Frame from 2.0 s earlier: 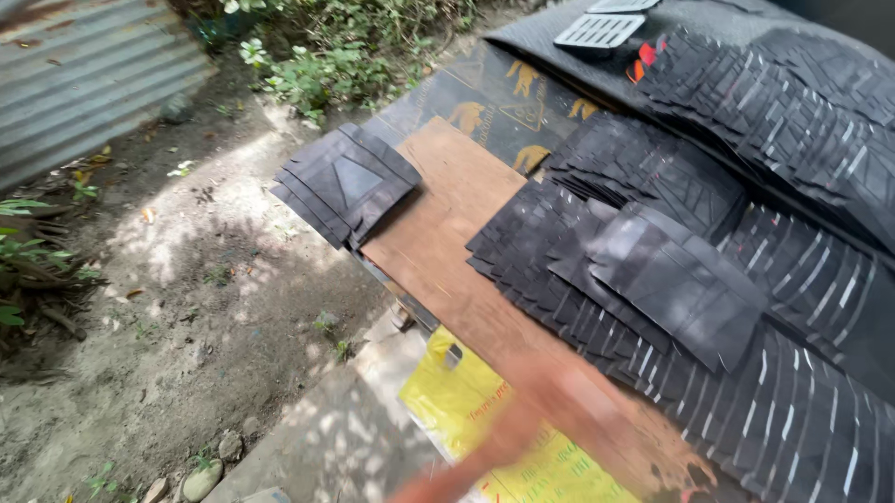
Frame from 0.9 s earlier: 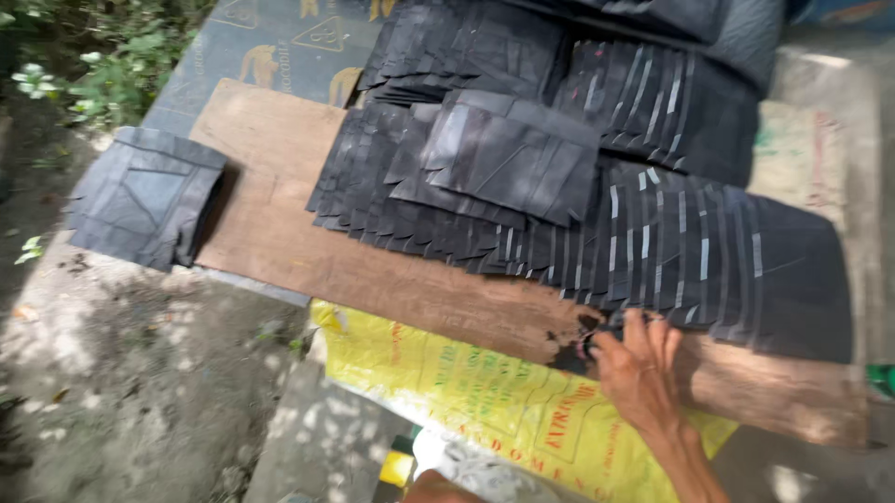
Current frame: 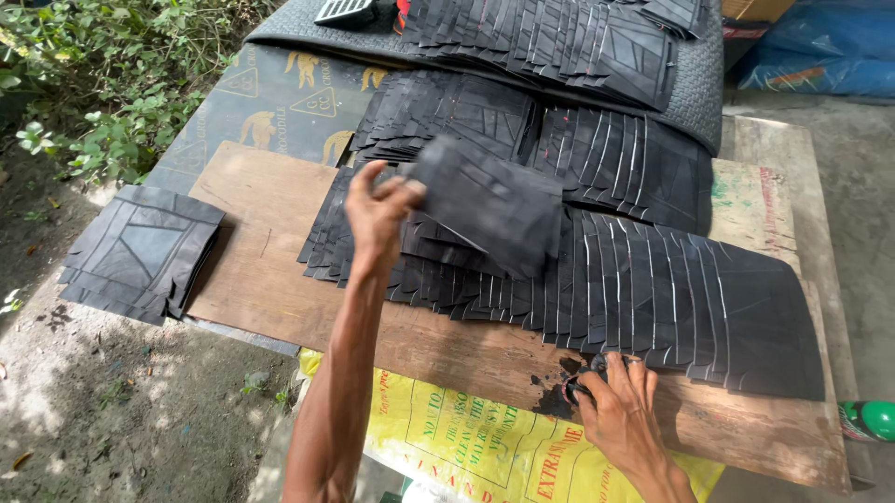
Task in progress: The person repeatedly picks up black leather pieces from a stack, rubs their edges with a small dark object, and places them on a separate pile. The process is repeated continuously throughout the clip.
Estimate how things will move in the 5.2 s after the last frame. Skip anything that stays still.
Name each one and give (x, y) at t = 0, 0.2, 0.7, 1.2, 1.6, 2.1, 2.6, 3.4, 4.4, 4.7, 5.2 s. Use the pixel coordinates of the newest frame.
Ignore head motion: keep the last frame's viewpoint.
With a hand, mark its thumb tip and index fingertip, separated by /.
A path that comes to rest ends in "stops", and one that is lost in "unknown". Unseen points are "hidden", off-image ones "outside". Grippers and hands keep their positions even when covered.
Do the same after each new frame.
black leather patchwork piece: (484, 204) (443, 208) (436, 226) (513, 309) (539, 329) (537, 322) (531, 310) (543, 333) (549, 359) (552, 366) (554, 393)
small dark dye applicator: (587, 374) (589, 376) (593, 380) (620, 366) (613, 363) (608, 372) (593, 389) (614, 365) (627, 353) (632, 345) (668, 329)
left hand: (421, 195)/(389, 165) (418, 195)/(397, 184) (426, 245)/(421, 229) (502, 330)/(505, 304) (528, 347)/(531, 317) (524, 340)/(524, 316) (521, 331)/(522, 308) (527, 347)/(530, 319) (531, 370)/(541, 335) (534, 373)/(543, 340) (533, 400)/(553, 364)
right hand: (581, 396)/(583, 377) (580, 395)/(584, 378) (587, 399)/(589, 382) (620, 389)/(612, 374) (603, 387)/(596, 378) (592, 405)/(588, 400) (576, 426)/(578, 421) (599, 394)/(597, 388) (617, 378)/(615, 369) (617, 370)/(615, 361) (656, 341)/(655, 331)

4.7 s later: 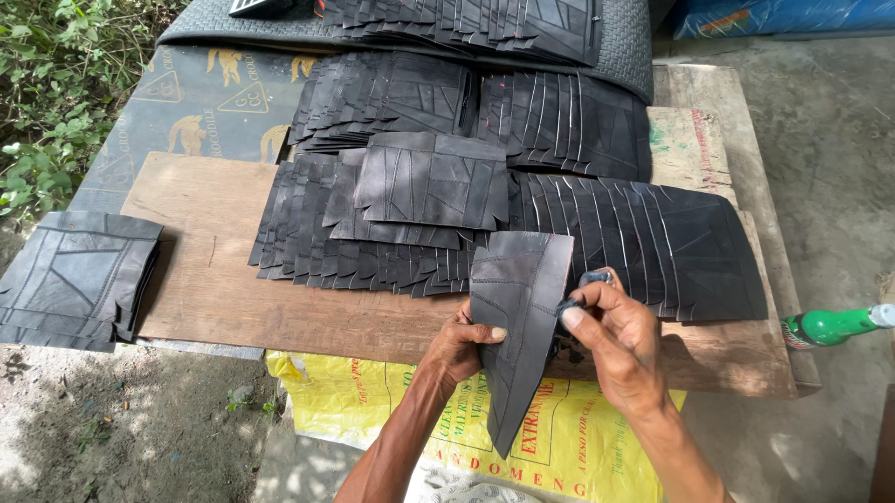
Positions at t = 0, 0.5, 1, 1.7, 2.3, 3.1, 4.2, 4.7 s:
black leather patchwork piece: (517, 328) (523, 353) (522, 353) (524, 353) (519, 343) (514, 325) (44, 217) (74, 241)
small dark dye applicator: (580, 292) (611, 271) (610, 276) (614, 280) (602, 288) (579, 310) hidden hidden
left hand: (498, 336)/(505, 303) (501, 361)/(516, 325) (503, 361)/(517, 326) (501, 362)/(515, 325) (499, 347)/(507, 311) (496, 331)/(500, 299) (37, 228)/outside (60, 260)/(30, 271)
right hand: (569, 317)/(567, 309) (601, 285)/(599, 275) (600, 297)/(596, 287) (609, 297)/(606, 285) (598, 310)/(593, 297) (565, 335)/(562, 332) unknown

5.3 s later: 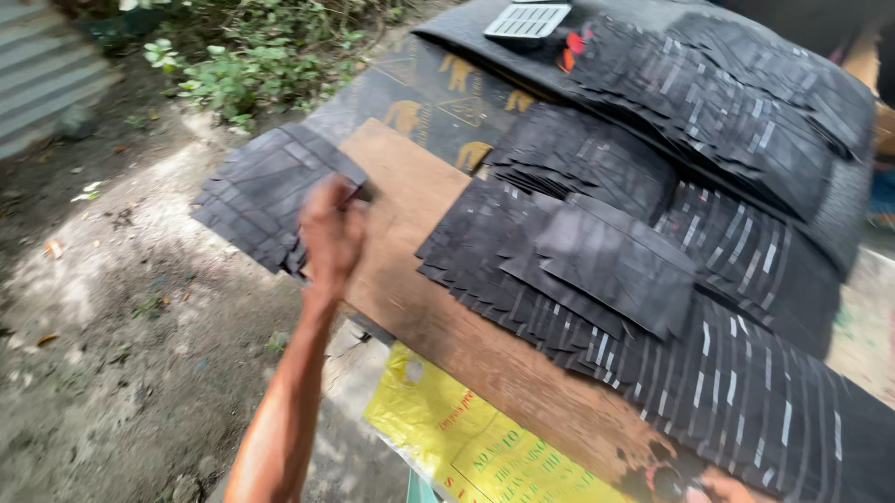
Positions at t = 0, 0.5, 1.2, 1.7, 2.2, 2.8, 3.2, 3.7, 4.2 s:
black leather patchwork piece: (615, 263) (615, 263) (572, 268) (546, 284) (621, 398) (641, 418) (646, 416) (645, 397) (642, 381)
small dark dye applicator: hidden (715, 477) (689, 473) (697, 473) (768, 485) (773, 482) (774, 483) (756, 497) outside
left hand: (356, 212)/(347, 187) (589, 277)/(574, 228) (570, 275)/(556, 246) (538, 308)/(538, 288) (616, 430)/(628, 389) (635, 443)/(648, 410) (639, 441)/(653, 407) (642, 431)/(652, 397) (639, 417)/(646, 385)
right hand: (671, 475)/(676, 460) (695, 497)/(704, 483) (677, 495)/(678, 480) (683, 500)/(689, 487) outside/(760, 493) outside/(748, 488) outside/(751, 491) outside outside

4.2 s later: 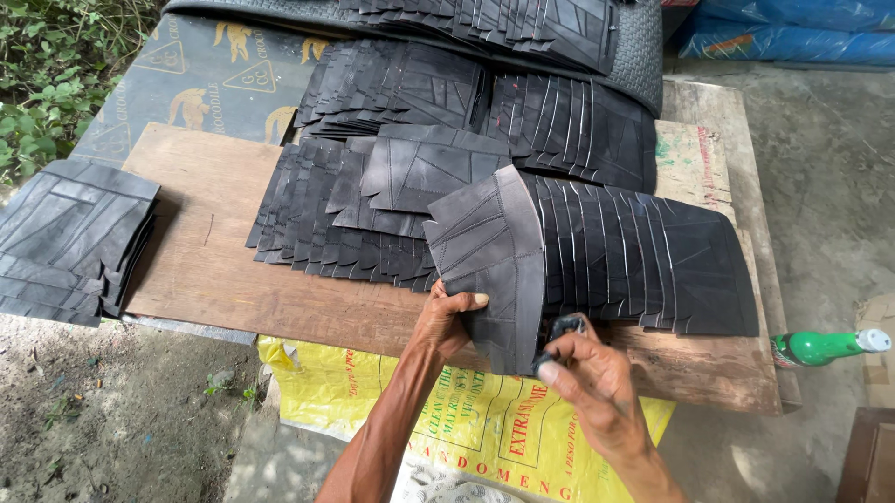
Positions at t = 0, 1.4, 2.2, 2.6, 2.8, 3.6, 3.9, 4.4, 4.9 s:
black leather patchwork piece: (492, 270) (511, 325) (442, 319) (473, 339) (482, 342) (486, 353) (487, 357) (484, 371) (486, 374)
small dark dye applicator: (557, 341) (587, 308) (556, 319) (583, 322) (578, 314) (581, 307) (578, 311) (584, 313) (593, 309)
left hand: (483, 301)/(485, 271) (488, 346)/(500, 304) (425, 326)/(429, 296) (452, 342)/(458, 315) (464, 343)/(469, 318) (468, 356)/(473, 323) (468, 360)/(475, 330) (465, 374)/(473, 345) (468, 379)/(478, 347)
right hand: (549, 371)/(548, 365) (573, 337)/(572, 329) (553, 347)/(545, 335) (567, 352)/(567, 340) (569, 342)/(565, 331) (566, 332)/(561, 324) (565, 336)/(561, 326) (571, 337)/(568, 325) (583, 327)/(583, 312)

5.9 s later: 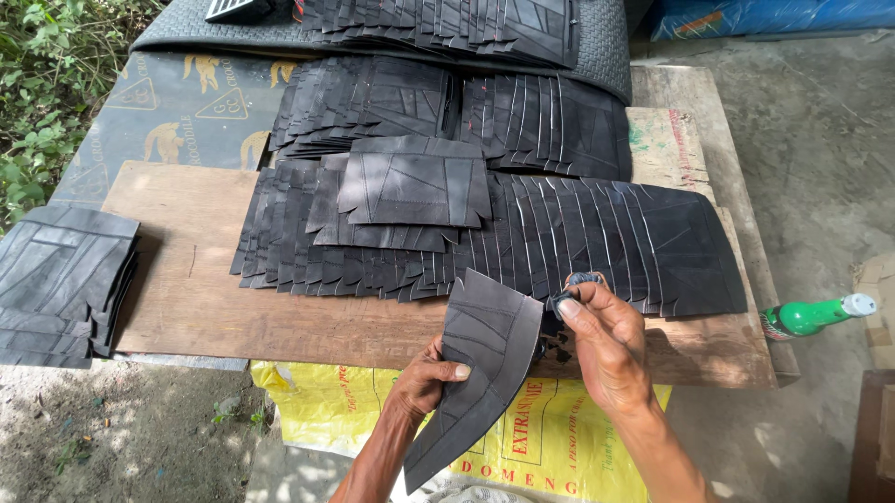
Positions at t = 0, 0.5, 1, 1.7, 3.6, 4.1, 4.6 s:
black leather patchwork piece: (481, 367) (482, 369) (484, 366) (480, 327) (91, 206) (75, 228) (74, 248)
small dark dye applicator: (572, 289) (568, 292) (563, 298) (549, 311) hidden hidden hidden
left hand: (464, 372)/(473, 340) (463, 374)/(472, 342) (464, 369)/(472, 338) (462, 332)/(464, 304) (73, 231)/(33, 210) (37, 242)/(3, 250) (39, 234)/outside
right hand: (565, 306)/(563, 297) (561, 310)/(556, 302) (559, 321)/(554, 314) (539, 333)/(535, 325) unknown

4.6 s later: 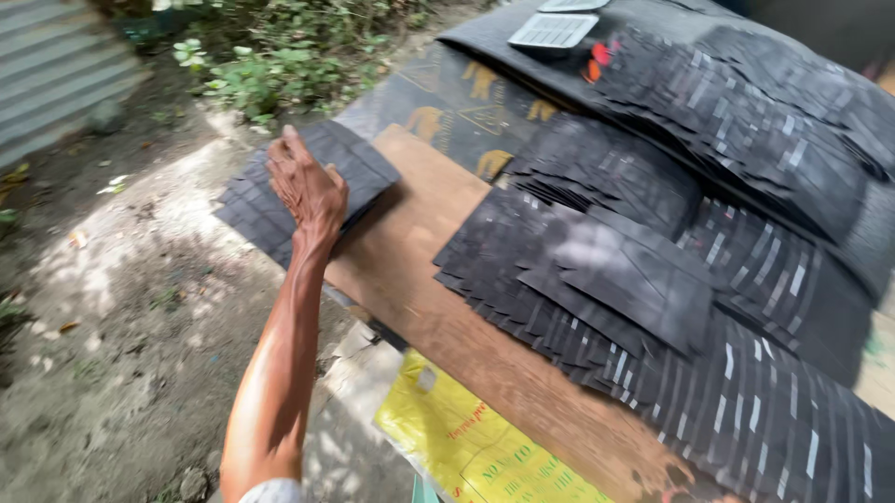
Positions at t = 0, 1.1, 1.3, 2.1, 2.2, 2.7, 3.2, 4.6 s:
black leather patchwork piece: (633, 277) (583, 270) (572, 281) (587, 326) (612, 354) (668, 424) (666, 422) (669, 434)
left hand: (331, 170)/(296, 139) (574, 242)/(537, 230) (574, 283)/(547, 253) (591, 360)/(572, 330) (625, 403)/(616, 372) (683, 464)/(683, 440) (676, 461)/(668, 426) (684, 474)/(679, 444)
right hand: (703, 482)/(710, 473) outside outside outside outside outside outside outside

